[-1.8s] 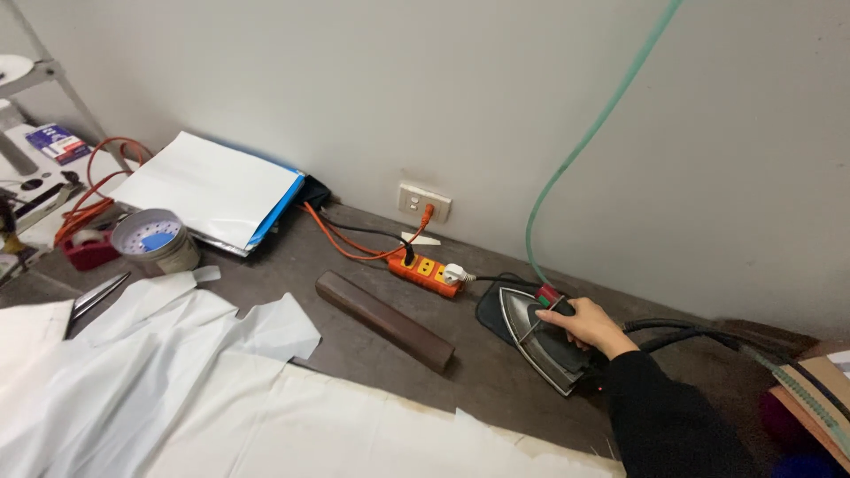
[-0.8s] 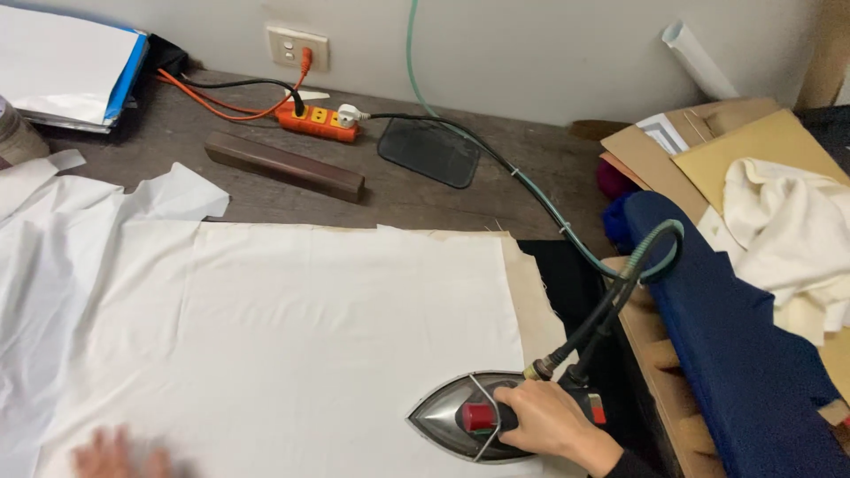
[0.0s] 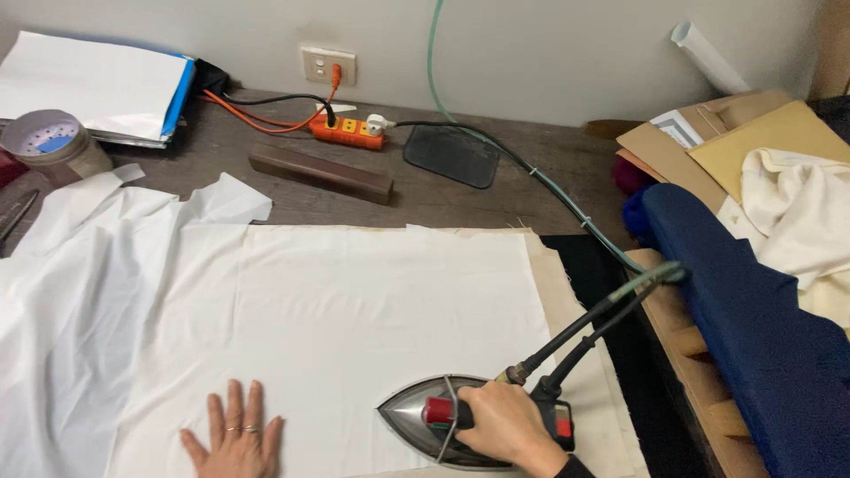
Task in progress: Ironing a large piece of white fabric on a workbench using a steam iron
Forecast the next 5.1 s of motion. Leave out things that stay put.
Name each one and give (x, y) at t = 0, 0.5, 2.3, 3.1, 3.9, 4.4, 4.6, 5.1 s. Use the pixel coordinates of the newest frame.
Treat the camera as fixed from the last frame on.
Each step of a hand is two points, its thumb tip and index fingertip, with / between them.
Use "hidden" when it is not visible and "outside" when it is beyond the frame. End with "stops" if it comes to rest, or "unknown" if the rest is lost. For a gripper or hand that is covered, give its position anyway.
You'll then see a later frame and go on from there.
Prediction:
steam iron: (462, 421) (379, 430) (524, 403) (477, 401) (269, 402) (306, 398) (373, 389) (522, 334)
left hand: (278, 421)/(253, 383) (139, 444)/(106, 415) (312, 408)/(300, 367) (319, 403)/(300, 361) unknown
right hand: (463, 429)/(474, 418) (371, 441)/(384, 424) (539, 408)/(549, 401) (477, 410)/(486, 401) (246, 419)/(273, 399) (309, 397)/(313, 398) (368, 403)/(377, 380) (525, 327)/(527, 316)

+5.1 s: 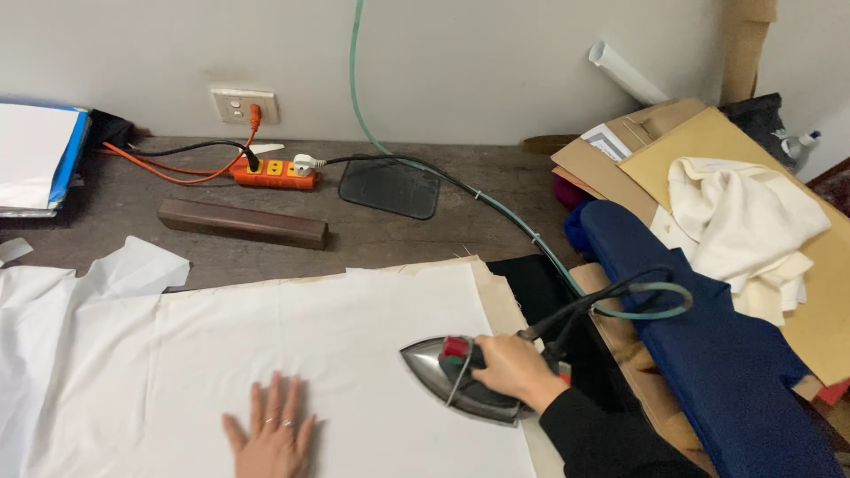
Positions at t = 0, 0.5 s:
left hand: (311, 420)/(292, 380) (332, 409)/(314, 367)
right hand: (478, 370)/(479, 355) (487, 373)/(497, 368)

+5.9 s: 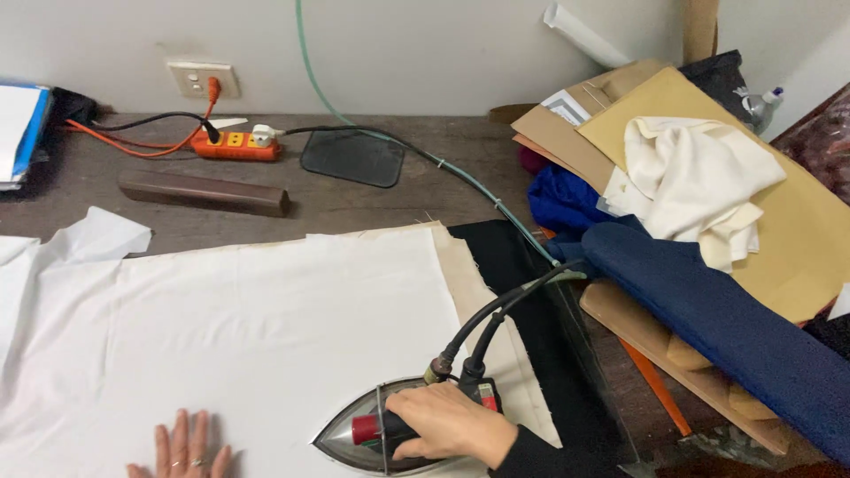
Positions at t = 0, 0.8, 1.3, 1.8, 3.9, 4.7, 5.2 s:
steam iron: (401, 429) (450, 420) (375, 432) (223, 464) (429, 387) (423, 335) (415, 283)
left hand: (166, 463)/(174, 420) (273, 434)/(249, 395) (214, 453)/(185, 415) outside (245, 399)/(227, 360) (255, 399)/(239, 368) unknown
right hand: (398, 454)/(402, 415) (459, 421)/(467, 413) (384, 435)/(393, 429) (218, 465)/(233, 448) (443, 389)/(450, 382) (434, 333)/(436, 322) (419, 277)/(419, 270)

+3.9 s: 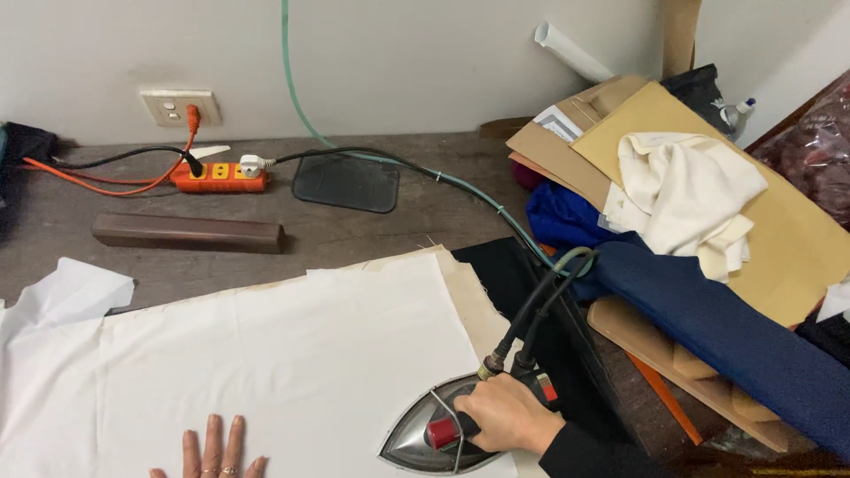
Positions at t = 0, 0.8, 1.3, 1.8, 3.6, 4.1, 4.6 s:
steam iron: (458, 428) (444, 371) (431, 315) (420, 367) hidden (446, 358) (426, 358)
right hand: (472, 429)/(479, 421) (456, 368)/(456, 356) (435, 310)/(433, 302) (432, 367)/(436, 360) unknown

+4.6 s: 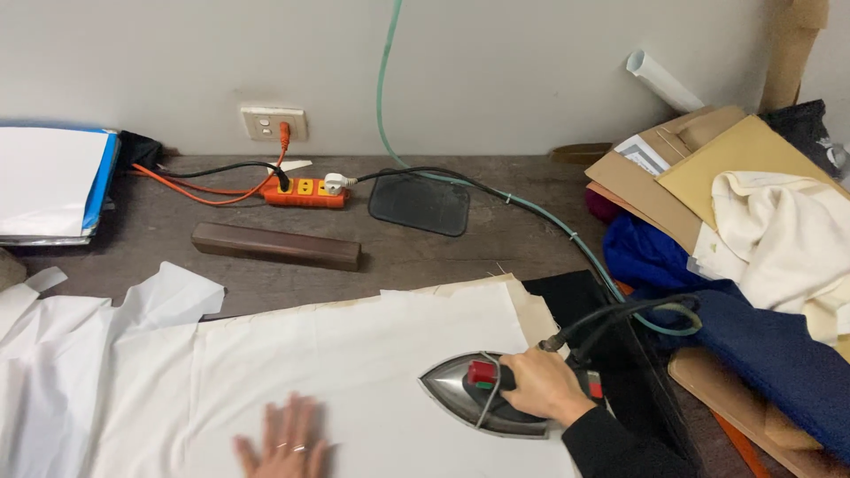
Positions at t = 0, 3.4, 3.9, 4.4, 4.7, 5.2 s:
steam iron: (501, 393) (407, 423) outside (476, 439) (532, 394) (534, 367)
left hand: (318, 446)/(303, 405) outside outside (380, 437)/(353, 404) (422, 428)/(401, 389) (416, 430)/(396, 389)
right hand: (507, 391)/(515, 387) (414, 423)/(413, 409) outside (489, 454)/(491, 423) (540, 387)/(554, 376) (544, 362)/(545, 354)

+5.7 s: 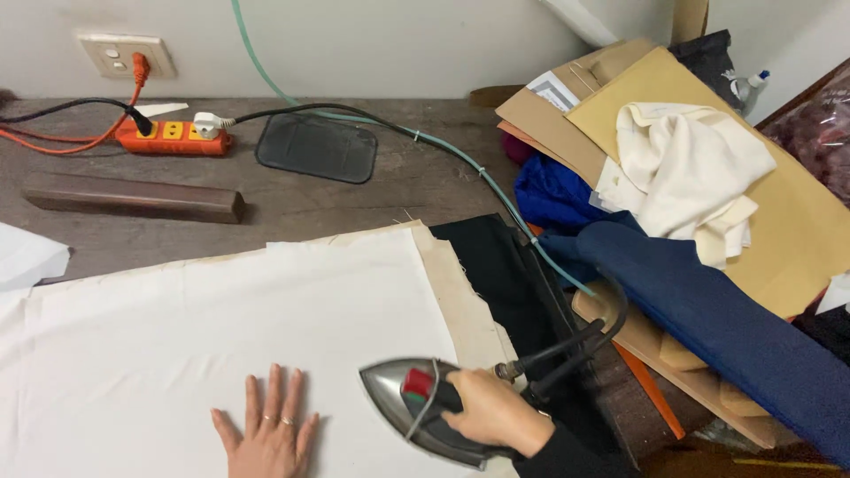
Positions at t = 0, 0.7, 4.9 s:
steam iron: (436, 409) (371, 470) (276, 446)
left hand: (314, 420)/(296, 374) outside (87, 439)/(59, 403)
right hand: (444, 413)/(452, 399) (387, 477)/(391, 465) (258, 477)/(284, 447)

